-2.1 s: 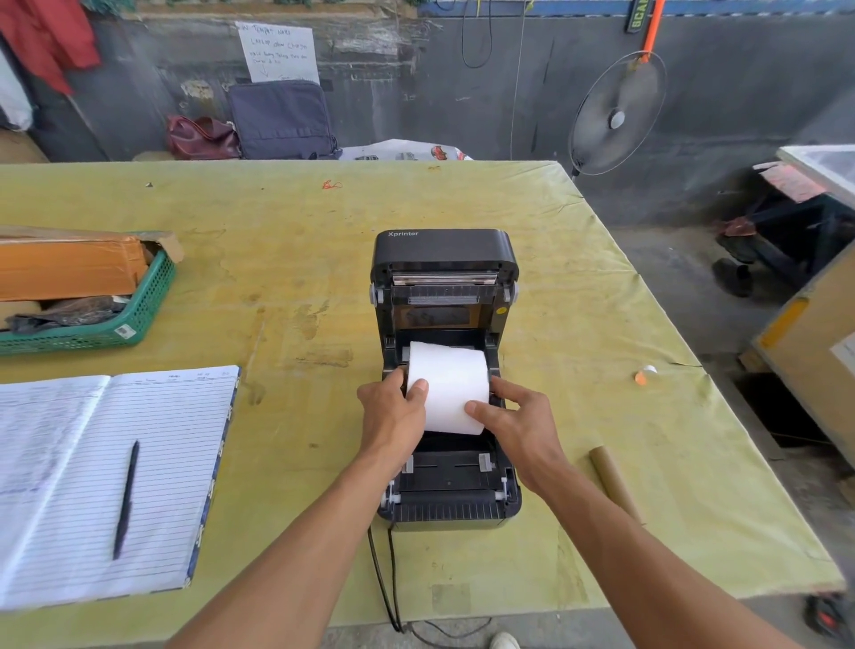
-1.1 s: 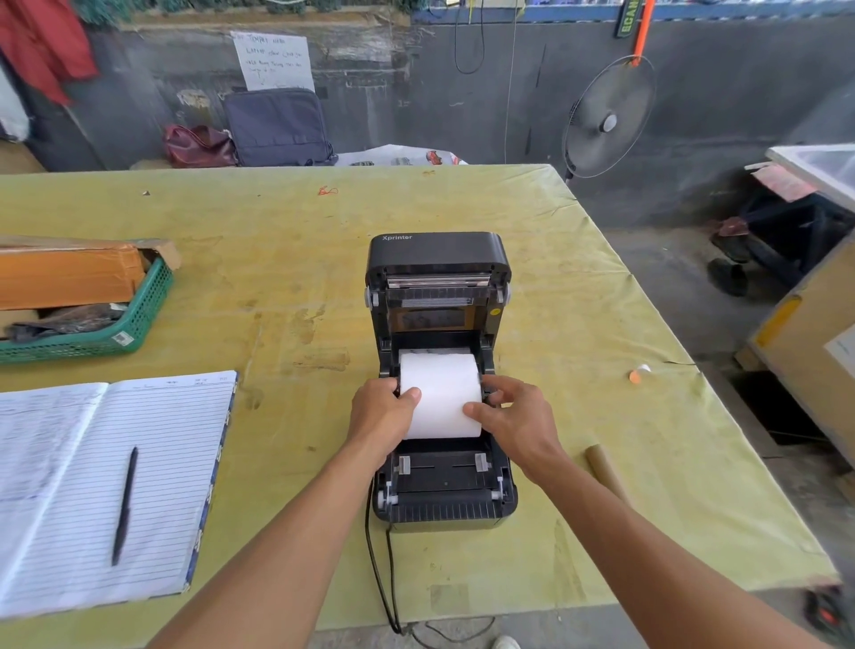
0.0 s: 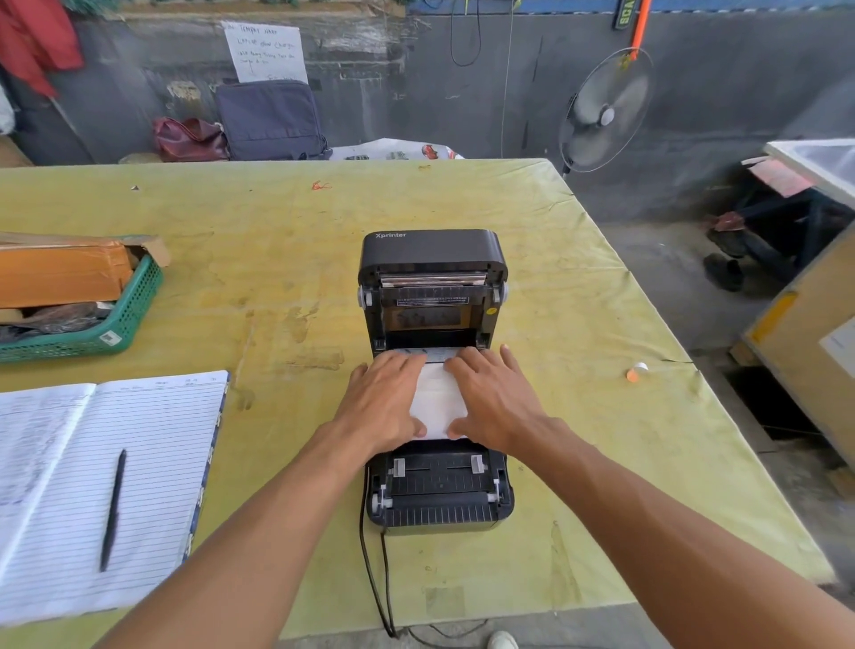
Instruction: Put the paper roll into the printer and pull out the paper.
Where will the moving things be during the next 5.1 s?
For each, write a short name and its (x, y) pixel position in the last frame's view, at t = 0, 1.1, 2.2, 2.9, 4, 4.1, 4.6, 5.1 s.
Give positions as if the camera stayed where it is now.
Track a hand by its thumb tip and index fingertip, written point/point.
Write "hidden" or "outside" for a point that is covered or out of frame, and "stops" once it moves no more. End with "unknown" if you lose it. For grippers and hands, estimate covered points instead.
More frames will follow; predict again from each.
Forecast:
left hand: (425, 429)/(421, 350) (402, 453)/(398, 455) (378, 458)/(407, 451) (405, 479)/(423, 468) (413, 455)/(414, 471) (420, 456)/(416, 468) (411, 456)/(415, 469) (404, 479)/(410, 492)
right hand: (447, 430)/(448, 363) (492, 480)/(482, 462) (463, 464)/(454, 451) (446, 464)/(448, 465) (468, 454)/(456, 461) (460, 453)/(455, 460) (459, 451)/(450, 455) (471, 484)/(468, 491)

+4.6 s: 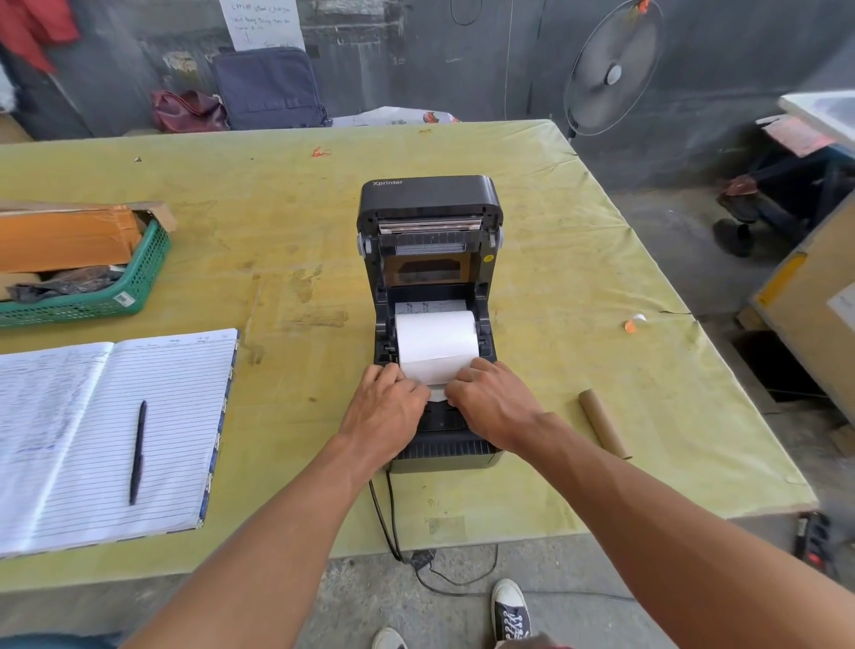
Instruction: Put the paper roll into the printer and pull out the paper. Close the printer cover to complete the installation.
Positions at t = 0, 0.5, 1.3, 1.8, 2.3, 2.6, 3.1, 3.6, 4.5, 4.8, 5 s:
black printer cover: (429, 227) (429, 227) (429, 227) (429, 227) (429, 227) (429, 227) (429, 227) (429, 227) (430, 226) (431, 229) (433, 250)
left hand: (413, 398)/(417, 409) (407, 418)/(412, 429) (397, 459)/(409, 467) (382, 467)/(424, 437) (392, 505)/(431, 464) (384, 475)/(431, 443) (398, 468)/(405, 471) (416, 454)/(414, 453) (384, 178)/(379, 207) (380, 197)/(373, 247) (370, 237)/(363, 284)
right hand: (459, 393)/(451, 398) (470, 422)/(467, 428) (476, 467)/(479, 460) (492, 485)/(473, 449) (494, 496)/(470, 470) (515, 479)/(470, 448) (493, 472)/(482, 469) (475, 449)/(486, 456) (480, 180)/(482, 214) (490, 199)/(496, 242) (498, 233)/(503, 275)

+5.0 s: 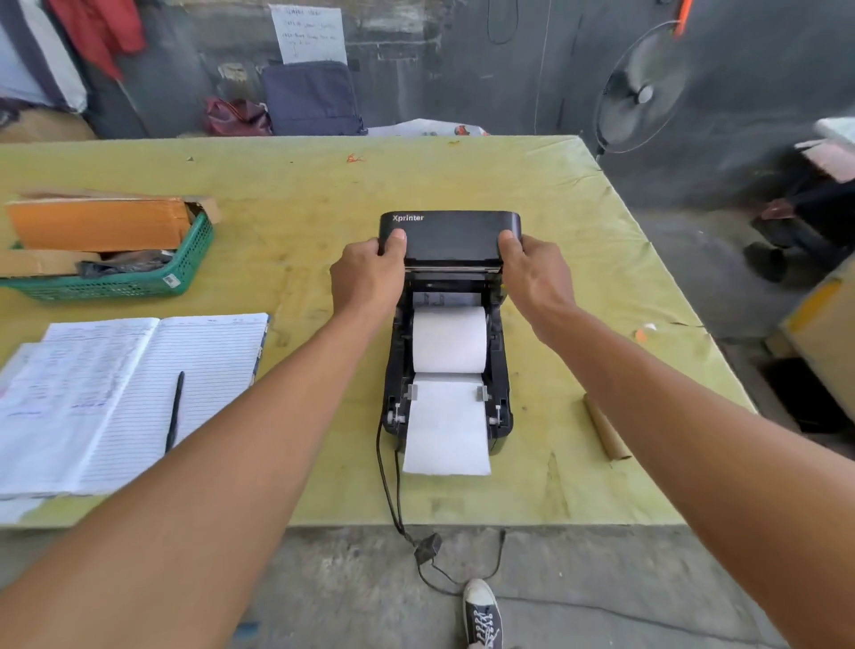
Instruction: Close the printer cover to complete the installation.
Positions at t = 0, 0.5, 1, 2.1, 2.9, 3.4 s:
black printer cover: (450, 246) (447, 347) (447, 356) stops
left hand: (394, 230)/(385, 271) (386, 351)/(388, 398) (384, 382)/(381, 432) (393, 394)/(384, 406) stops
right hand: (510, 232)/(512, 271) (507, 345)/(504, 386) (511, 384)/(513, 424) (502, 395)/(497, 410) (502, 396)/(504, 406) (503, 394)/(504, 406)

